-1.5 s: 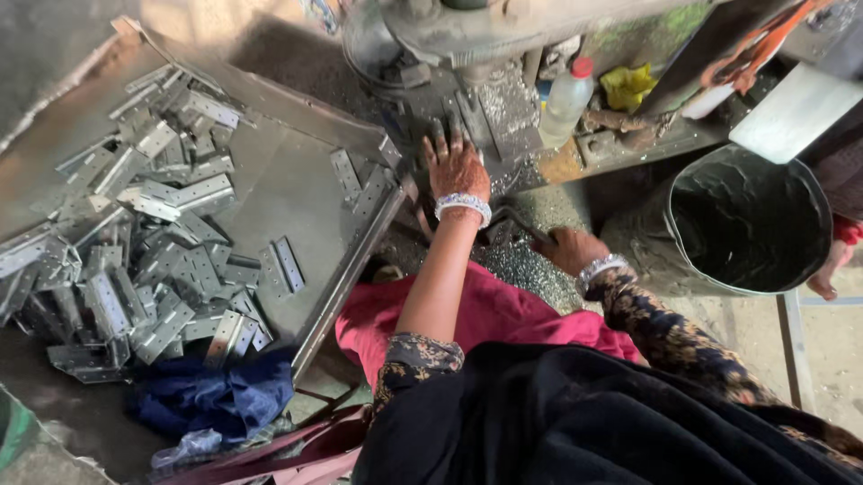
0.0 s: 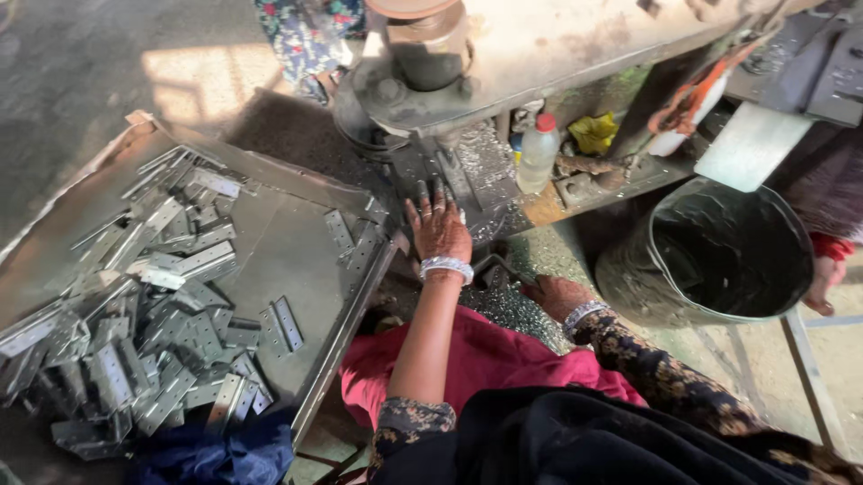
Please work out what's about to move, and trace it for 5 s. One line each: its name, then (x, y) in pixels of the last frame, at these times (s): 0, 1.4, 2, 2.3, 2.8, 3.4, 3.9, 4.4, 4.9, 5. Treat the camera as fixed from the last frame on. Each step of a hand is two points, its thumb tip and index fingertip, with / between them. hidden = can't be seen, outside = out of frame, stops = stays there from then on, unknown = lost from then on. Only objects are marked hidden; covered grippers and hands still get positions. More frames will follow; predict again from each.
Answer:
bent metal lever handle: (512, 276) (535, 265) (513, 243) (497, 247) (509, 225) (503, 230) (519, 236) stops
steel hinge: (338, 232) (338, 232) (340, 217) (335, 254) (472, 283) (464, 264) (450, 204) (445, 186) (445, 183) (441, 178)
left hand: (461, 211)/(448, 197) (438, 208)/(425, 199) (354, 226)/(346, 225) (342, 261)/(334, 253) (478, 293)/(476, 280) (452, 274)/(447, 264) (479, 224)/(469, 212) (492, 214)/(484, 215) (487, 203)/(473, 200) (487, 203)/(476, 203)
right hand: (521, 286)/(538, 290) (541, 282)/(555, 267) (526, 256)/(543, 244) (501, 269)/(515, 250) (487, 314)/(487, 269) (504, 248)/(503, 220) (532, 238)/(542, 237) stops

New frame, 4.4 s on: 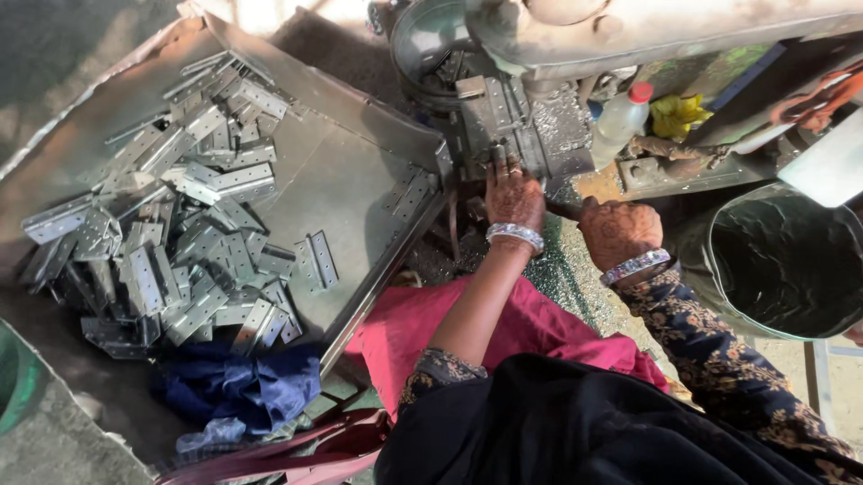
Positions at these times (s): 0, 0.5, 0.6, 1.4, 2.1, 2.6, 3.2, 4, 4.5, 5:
bent metal lever handle: (564, 210) (566, 209) (562, 211) (559, 256) (556, 239) (542, 221) (551, 220) (559, 246) (556, 251) (557, 255)
steel hinge: (502, 145) (501, 142) (499, 136) (492, 133) (484, 113) (491, 151) (491, 149) (495, 127) (490, 132) (488, 121)
left hand: (539, 185)/(529, 184) (537, 172)/(520, 166) (536, 172)/(522, 170) (519, 164)/(510, 152) (508, 151)/(499, 137) (511, 179)/(495, 156) (522, 173)/(508, 163) (523, 161)/(506, 150) (517, 163)/(505, 148) (513, 159)/(501, 137)
right hand: (585, 219)/(599, 215) (584, 218)/(599, 217) (582, 218)/(596, 219) (575, 267)/(590, 264) (576, 268)/(586, 266) (562, 246)/(568, 230) (567, 241)/(577, 227) (561, 262)/(581, 268) (562, 268)/(582, 274) (560, 277)/(579, 278)

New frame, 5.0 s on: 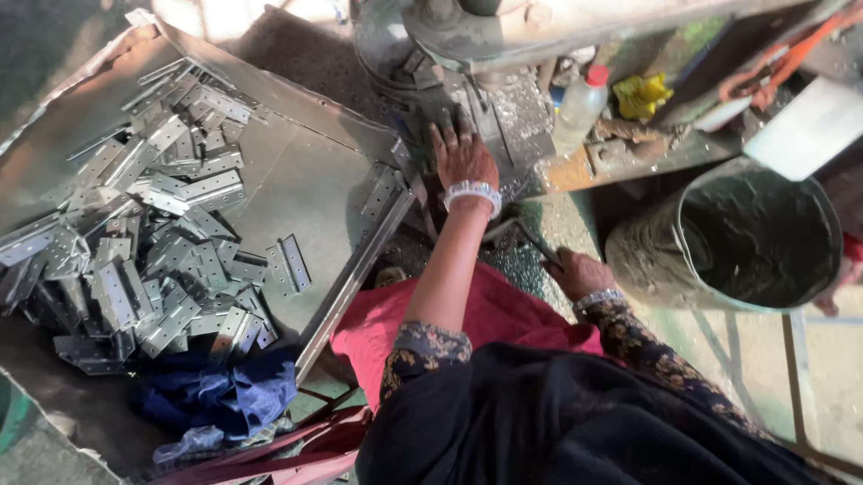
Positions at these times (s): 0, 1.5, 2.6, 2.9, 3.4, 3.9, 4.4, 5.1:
bent metal lever handle: (537, 242) (568, 214) (535, 229) (538, 238) (541, 247) (539, 243) (539, 225) (537, 236)
steel hinge: (287, 265) (423, 218) (478, 156) (457, 138) (464, 142) (463, 129) (454, 114) (453, 102)
left hand: (486, 149)/(473, 128) (406, 220)/(401, 210) (500, 180)/(491, 163) (488, 169)/(484, 161) (495, 167)/(483, 159) (489, 157)/(481, 140) (482, 149)/(474, 139) (480, 141)/(470, 131)
right hand: (540, 264)/(560, 264) (477, 240)/(472, 227) (546, 251)/(561, 241) (540, 255)/(560, 252) (539, 253)/(559, 257) (539, 255)/(560, 255) (544, 247)/(567, 254) (540, 256)/(563, 250)

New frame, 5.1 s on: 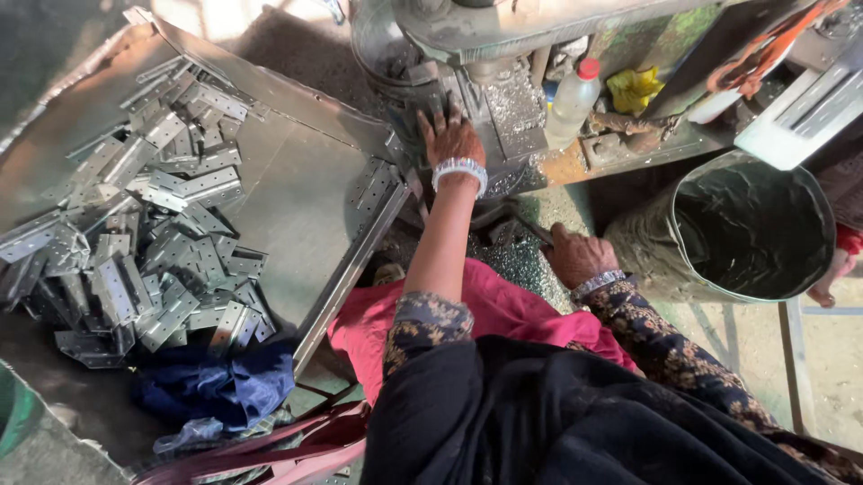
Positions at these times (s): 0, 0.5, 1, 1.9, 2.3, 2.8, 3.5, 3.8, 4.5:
bent metal lever handle: (534, 230) (531, 211) (527, 207) (535, 230) (534, 234) (538, 229) (525, 195) (529, 195) (526, 214)
steel hinge: (448, 97) (489, 107) (466, 138) (455, 118) (450, 115) hidden hidden hidden hidden
steel hinge: (374, 186) (374, 186) (374, 186) (374, 186) (374, 186) (374, 186) (373, 178) (342, 200) (459, 145)
left hand: (476, 137)/(466, 126) (504, 129)/(498, 116) (497, 164)/(479, 155) (481, 150)/(476, 140) (478, 148)/(470, 134) (456, 164)/(448, 146) (378, 181)/(358, 183) (349, 211)/(348, 190) (495, 169)/(474, 160)
right hand: (537, 250)/(560, 244) (522, 228)/(547, 212) (524, 229)/(552, 212) (537, 248)/(557, 247) (536, 251)/(556, 249) (542, 242)/(559, 224) (540, 189)/(560, 173) (544, 187)/(563, 185) (526, 231)/(548, 213)

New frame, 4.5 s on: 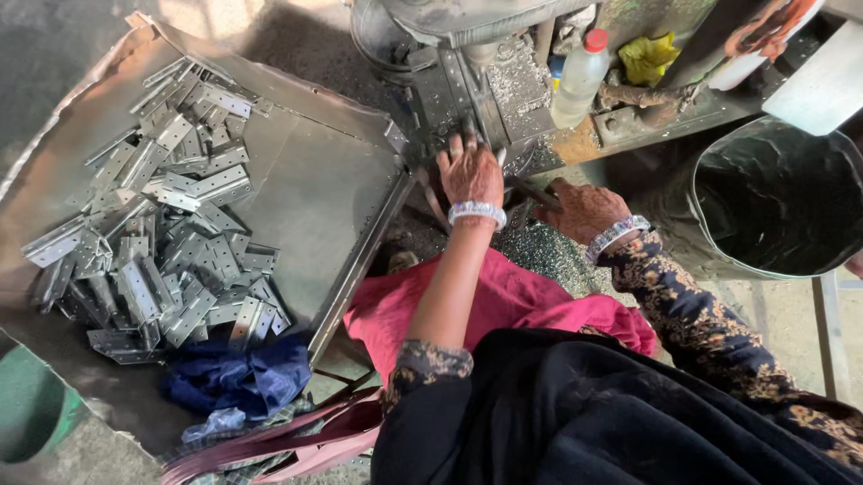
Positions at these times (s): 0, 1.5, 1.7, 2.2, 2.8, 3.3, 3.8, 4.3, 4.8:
bent metal lever handle: (537, 195) (549, 224) (549, 217) (542, 164) (537, 183) (548, 209) (548, 221) (548, 220) (548, 212)
steel hinge: (462, 129) (449, 80) (448, 81) (482, 100) (468, 117) (465, 108) (463, 111) (456, 99) (449, 85)
left hand: (503, 150)/(482, 142) (478, 110)/(468, 95) (481, 116)/(472, 105) (500, 119)/(492, 101) (508, 134)/(488, 125) (504, 128)/(471, 108) (501, 139)/(478, 121) (495, 130)/(479, 116) (486, 123)/(475, 107)
right hand: (537, 213)/(560, 193) (550, 234)/(567, 233) (549, 231)/(567, 220) (542, 172)/(562, 145) (538, 194)/(560, 156) (549, 218)/(568, 209) (546, 226)/(566, 231) (547, 233)/(569, 231) (551, 232)/(571, 229)

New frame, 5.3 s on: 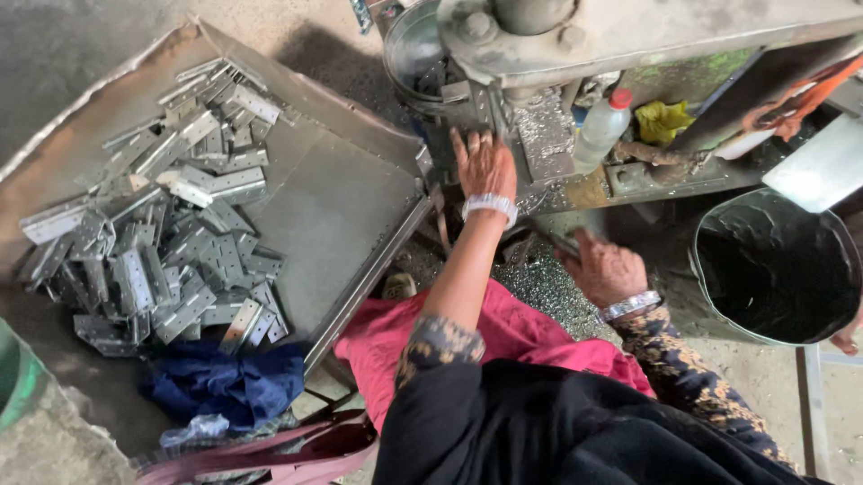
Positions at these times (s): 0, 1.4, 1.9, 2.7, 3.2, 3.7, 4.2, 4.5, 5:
bent metal lever handle: (556, 241) (570, 222) (608, 231) (549, 215) (559, 217) (564, 207) (564, 207) (549, 200) (544, 230)
steel hinge: hidden (303, 207) (347, 239) stops
steel hinge: hidden hidden hidden (279, 148) (324, 154) (435, 212) (494, 242) (482, 153) (481, 150)
steel hinge: hidden hidden (198, 131) (292, 152) (322, 195) stops
left hand: (501, 151)/(494, 140) (364, 212)/(346, 203) (258, 153)/(216, 138) (291, 151)/(283, 152) (322, 157)/(319, 157) (426, 228)/(421, 220) (488, 253)/(477, 239) (491, 168)/(484, 149) (513, 173)/(489, 166)
right hand: (560, 261)/(580, 248) (624, 240)/(637, 239) (663, 247)/(669, 245) (593, 220)/(606, 214) (599, 225)/(610, 222) (501, 257)/(511, 234) (514, 258)/(528, 227) (546, 207)/(557, 185) (559, 246)/(569, 244)

